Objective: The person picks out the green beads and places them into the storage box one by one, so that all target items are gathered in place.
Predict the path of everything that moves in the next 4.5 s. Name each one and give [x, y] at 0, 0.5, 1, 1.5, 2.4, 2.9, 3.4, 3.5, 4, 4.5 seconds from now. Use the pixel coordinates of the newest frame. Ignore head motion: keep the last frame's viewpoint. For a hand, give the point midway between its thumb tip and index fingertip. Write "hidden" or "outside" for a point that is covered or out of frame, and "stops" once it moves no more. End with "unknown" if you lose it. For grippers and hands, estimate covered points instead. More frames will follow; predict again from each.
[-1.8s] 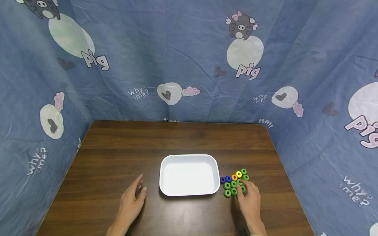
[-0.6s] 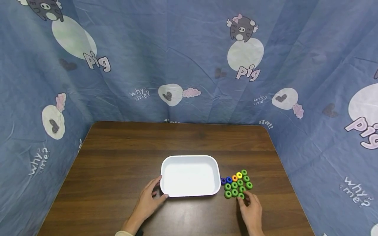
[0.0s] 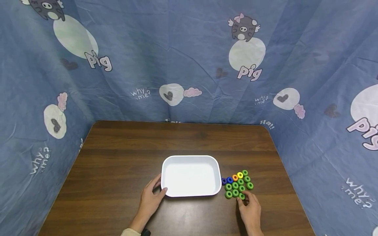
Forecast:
green ring bead: [242, 197] [242, 196] [242, 195] [234, 181] [200, 180] [198, 182] stops
right hand: [234, 194] [234, 194] [234, 193] [227, 180] [194, 179] [192, 182] [192, 182] [192, 181] [208, 169] [240, 176]

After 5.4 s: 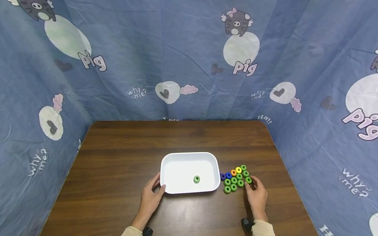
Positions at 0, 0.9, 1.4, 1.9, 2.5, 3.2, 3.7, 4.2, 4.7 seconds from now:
green ring bead: [249, 180] [248, 180] [250, 180] [250, 168] [231, 156] [201, 166] [195, 173] [191, 175] [189, 176]
right hand: [242, 178] [242, 179] [243, 178] [243, 167] [224, 156] [194, 166] [188, 173] [185, 175] [183, 176]

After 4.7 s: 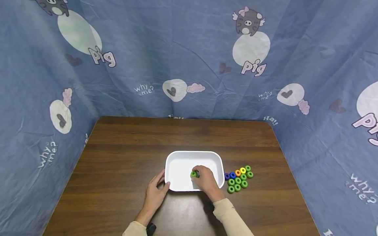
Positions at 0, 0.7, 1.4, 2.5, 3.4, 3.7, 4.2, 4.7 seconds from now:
right hand: [187, 174] [189, 175] [194, 169] [238, 177] [239, 183] stops

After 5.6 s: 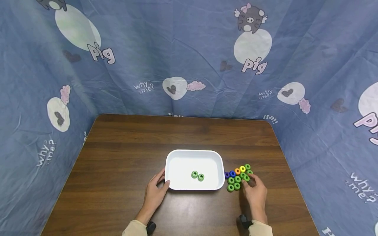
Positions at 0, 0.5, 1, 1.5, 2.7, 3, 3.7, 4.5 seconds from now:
green ring bead: [246, 178] [240, 167] [222, 163] [208, 163] [200, 168] stops
right hand: [239, 177] [233, 166] [215, 163] [202, 163] [194, 168] [194, 168] [194, 168] [205, 162]

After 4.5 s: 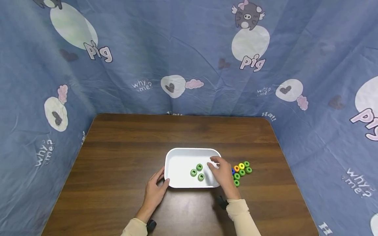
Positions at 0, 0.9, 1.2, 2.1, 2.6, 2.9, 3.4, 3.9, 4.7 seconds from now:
right hand: [204, 160] [241, 166] [244, 168] stops

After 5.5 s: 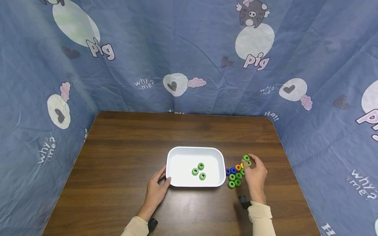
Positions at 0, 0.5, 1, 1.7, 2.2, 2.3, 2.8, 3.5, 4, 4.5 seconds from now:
green ring bead: [246, 158] [228, 156] [214, 162] [207, 167] stops
right hand: [239, 157] [222, 156] [207, 161] [200, 166] [199, 167] [199, 167] [198, 167] [198, 167] [212, 161] [231, 170]

